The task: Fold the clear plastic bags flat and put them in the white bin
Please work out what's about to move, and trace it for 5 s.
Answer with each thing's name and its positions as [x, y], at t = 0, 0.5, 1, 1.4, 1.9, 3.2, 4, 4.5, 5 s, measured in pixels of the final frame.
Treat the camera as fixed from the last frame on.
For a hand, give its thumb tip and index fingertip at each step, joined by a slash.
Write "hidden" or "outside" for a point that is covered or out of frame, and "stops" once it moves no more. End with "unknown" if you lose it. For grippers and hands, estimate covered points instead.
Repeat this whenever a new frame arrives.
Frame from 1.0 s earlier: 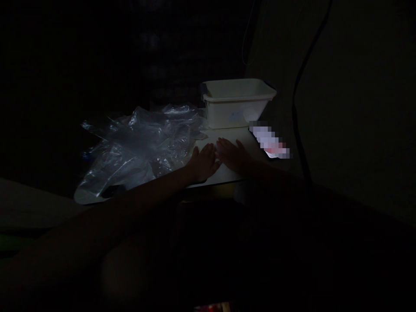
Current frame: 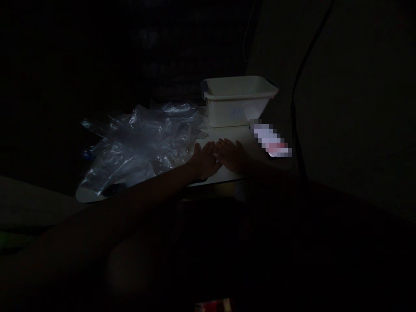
small folded clear plastic bag: hidden hidden hidden [218, 151] [220, 150] [218, 150] [222, 148] [220, 141] [220, 137]
right hand: [215, 156]/[215, 146] [215, 156]/[215, 146] [215, 156]/[215, 146] [219, 155]/[219, 142] [220, 156]/[219, 147] [223, 155]/[223, 156] [222, 154]/[219, 147] [228, 139]/[230, 145] [228, 137]/[233, 144]

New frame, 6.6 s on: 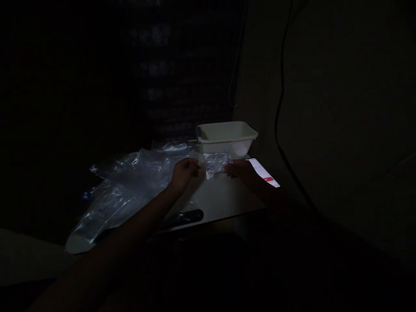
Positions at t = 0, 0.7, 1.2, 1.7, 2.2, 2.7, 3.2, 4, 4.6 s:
small folded clear plastic bag: [215, 163] [223, 120] [217, 131] [216, 137] [215, 144] [217, 143] [217, 148] [217, 156] [218, 155]
left hand: [198, 162]/[198, 163] [204, 141]/[202, 142] [205, 144]/[203, 144] [206, 149]/[202, 147] stops
right hand: [226, 165]/[228, 171] [229, 124]/[230, 125] [225, 135]/[225, 133] unknown

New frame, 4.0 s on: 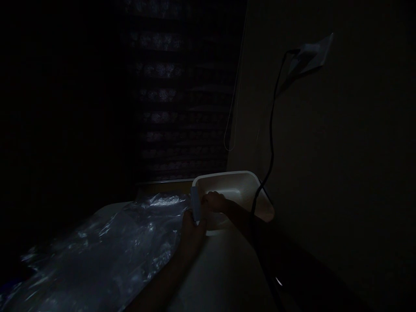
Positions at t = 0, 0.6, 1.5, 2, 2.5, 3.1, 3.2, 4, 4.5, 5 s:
white plastic bin: [230, 203] [228, 203] [223, 196] [228, 198] stops
clear plastic bag: hidden hidden hidden [188, 228] [190, 246] [215, 246] [220, 247] [232, 253] [229, 252] [226, 253]
left hand: [204, 216]/[198, 211] [203, 216]/[198, 211] [192, 193]/[197, 199] [186, 244]/[187, 237] [190, 241]/[192, 239] [214, 236]/[212, 234] [218, 236]/[217, 232] [226, 237]/[227, 240] [216, 231]/[219, 233] [212, 235]/[211, 238]
right hand: [205, 207]/[201, 205] [213, 205]/[209, 202] [280, 175]/[265, 169] [210, 217]/[204, 215] [199, 239]/[197, 231] [223, 240]/[219, 228] [226, 239]/[222, 230] [238, 241]/[239, 245] [245, 239]/[245, 243] [245, 236]/[245, 236]

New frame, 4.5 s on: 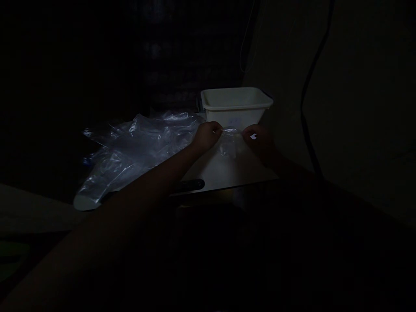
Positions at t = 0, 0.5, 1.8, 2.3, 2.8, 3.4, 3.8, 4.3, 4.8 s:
clear plastic bag: [229, 145] [227, 145] [221, 152] [218, 152] [212, 157] [210, 154] [211, 150] [225, 145] [224, 142]
left hand: [220, 131]/[222, 134] [216, 133]/[215, 134] [198, 130]/[201, 130] [205, 126]/[208, 123] [204, 124]/[201, 119] [211, 122]/[210, 117] [198, 112]/[195, 112] [210, 156]/[223, 132] [205, 140]/[212, 137]
right hand: [244, 135]/[243, 138] [245, 133]/[244, 133] [243, 139]/[242, 136] [236, 141]/[234, 144] [223, 149]/[217, 147] [222, 146]/[216, 146] [228, 150]/[226, 147] [240, 143]/[241, 141] unknown

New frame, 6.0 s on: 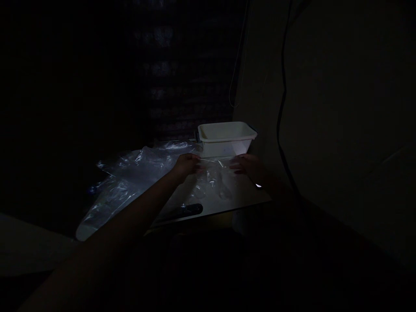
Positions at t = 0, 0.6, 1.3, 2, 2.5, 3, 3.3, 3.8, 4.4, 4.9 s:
clear plastic bag: [214, 178] [221, 172] [220, 186] [220, 183] [219, 182] [219, 182] [220, 182] [218, 182] [220, 184] [223, 184]
right hand: [236, 158]/[235, 161] [242, 169]/[241, 169] [242, 180]/[234, 177] [235, 181]/[228, 177] [225, 168]/[223, 166] unknown

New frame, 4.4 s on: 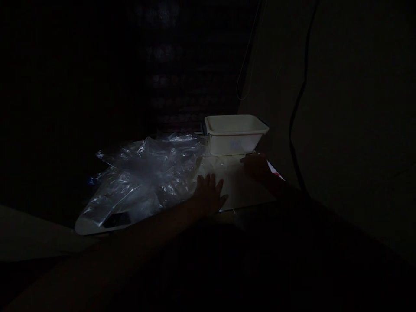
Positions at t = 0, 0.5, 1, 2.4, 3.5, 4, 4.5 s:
left hand: [228, 197]/[223, 181] [228, 196]/[230, 179] [246, 210]/[245, 204] [250, 210]/[243, 208] [250, 219]/[248, 214] [242, 200]/[238, 198] [230, 171]/[231, 176]
right hand: [245, 165]/[242, 165] [252, 168]/[253, 169] [253, 165]/[250, 162] [249, 164]/[247, 158] [241, 164]/[237, 154] [241, 162]/[237, 159] [244, 172]/[240, 169]

